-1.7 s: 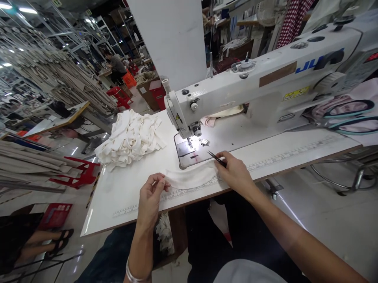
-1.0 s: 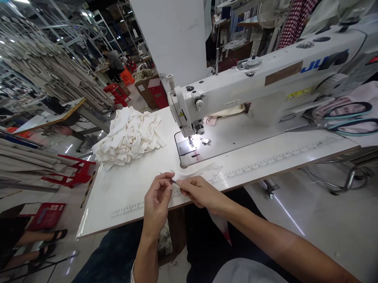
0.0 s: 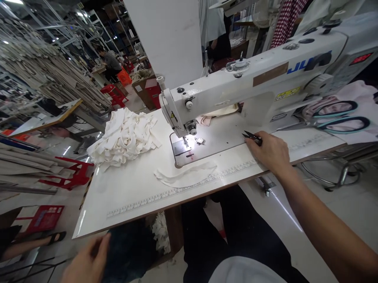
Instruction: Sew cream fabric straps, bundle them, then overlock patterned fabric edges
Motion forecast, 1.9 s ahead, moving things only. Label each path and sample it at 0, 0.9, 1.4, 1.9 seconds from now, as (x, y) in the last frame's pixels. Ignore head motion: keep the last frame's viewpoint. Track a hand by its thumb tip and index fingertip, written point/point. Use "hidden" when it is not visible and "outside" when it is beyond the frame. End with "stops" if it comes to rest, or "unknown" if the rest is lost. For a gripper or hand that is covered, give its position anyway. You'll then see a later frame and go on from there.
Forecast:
black thread snips: (253, 138) (206, 164) (237, 144) (235, 143)
cream fabric strap: (186, 177) (186, 177) (195, 175) (116, 157)
left hand: (118, 224)/(116, 229) (156, 226)/(155, 236) (169, 172)/(166, 172) (117, 115)/(113, 119)
right hand: (250, 139)/(254, 137) (206, 166)/(206, 163) (232, 145)/(235, 140) (232, 144)/(233, 139)

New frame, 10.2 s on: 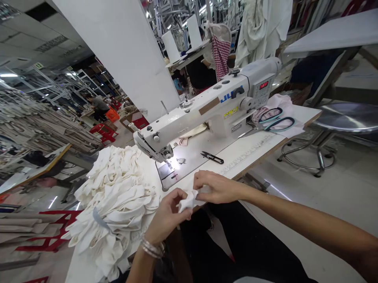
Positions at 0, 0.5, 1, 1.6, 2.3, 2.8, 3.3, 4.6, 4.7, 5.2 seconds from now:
white fabric strap piece: (189, 200) (204, 240) (204, 250) (202, 255) (186, 252) (191, 239) (192, 236) (183, 200) (181, 200) (170, 194)
left hand: (195, 210)/(190, 204) (199, 229)/(196, 234) (201, 235)/(198, 245) (209, 258)/(201, 257) (190, 236)/(190, 248) (195, 230)/(195, 231) (192, 230)/(195, 231) (167, 182)/(172, 183) (166, 185)/(172, 181) (162, 174)/(169, 168)
right hand: (198, 196)/(198, 197) (200, 228)/(203, 230) (200, 234)/(200, 236) (198, 247)/(203, 255) (196, 251)/(183, 248) (197, 234)/(194, 235) (195, 227)/(195, 229) (178, 182)/(178, 185) (178, 180)/(177, 184) (176, 174)/(176, 176)

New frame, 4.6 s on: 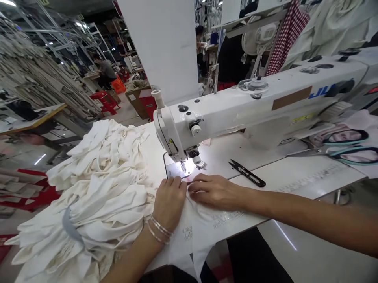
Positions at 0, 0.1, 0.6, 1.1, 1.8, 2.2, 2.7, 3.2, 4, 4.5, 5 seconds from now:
white fabric strap piece: (198, 224) (196, 223) (177, 206) (180, 205) (181, 203) (177, 201) (178, 215) (181, 211) (186, 206) (182, 203) (176, 194)
left hand: (178, 188)/(183, 191) (176, 194)/(183, 188) (170, 174)/(180, 167) (175, 181)/(187, 178) (183, 185)/(179, 182) (174, 208)/(172, 218) (172, 268)/(183, 255) (190, 261)/(196, 254) (174, 193)/(190, 188) (179, 186)/(187, 179) (175, 223)/(167, 235)
right hand: (196, 195)/(192, 197) (197, 193)/(192, 196) (191, 180)/(189, 182) (192, 183)/(187, 187) (190, 181)/(187, 183) (194, 183)/(192, 179) (175, 266)/(174, 262) (202, 238)/(191, 238) (203, 252)/(214, 242) (190, 194)/(195, 200) (191, 179)/(189, 180)

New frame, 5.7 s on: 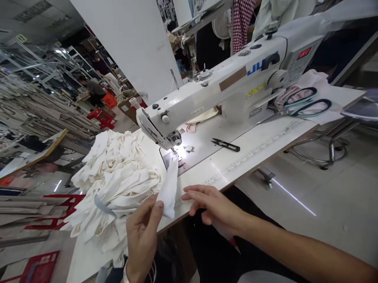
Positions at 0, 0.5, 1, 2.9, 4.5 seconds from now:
white fabric strap piece: (169, 187) (175, 195) (179, 191) (185, 183) (137, 189)
left hand: (161, 206)/(167, 213) (170, 232)/(177, 222) (184, 232)/(191, 223) (175, 173)/(183, 170) (118, 204)/(120, 187)
right hand: (187, 193)/(183, 196) (174, 232)/(176, 234) (191, 227)/(186, 234) (199, 217)/(208, 213) (178, 161)/(177, 166)

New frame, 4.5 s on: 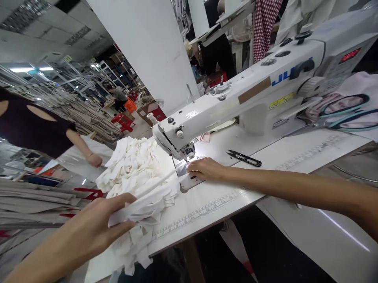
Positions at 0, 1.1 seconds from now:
white fabric strap piece: (151, 198) (167, 207)
left hand: (133, 213)/(136, 196) (154, 218)/(149, 232)
right hand: (191, 171)/(190, 175) (183, 214)/(184, 209)

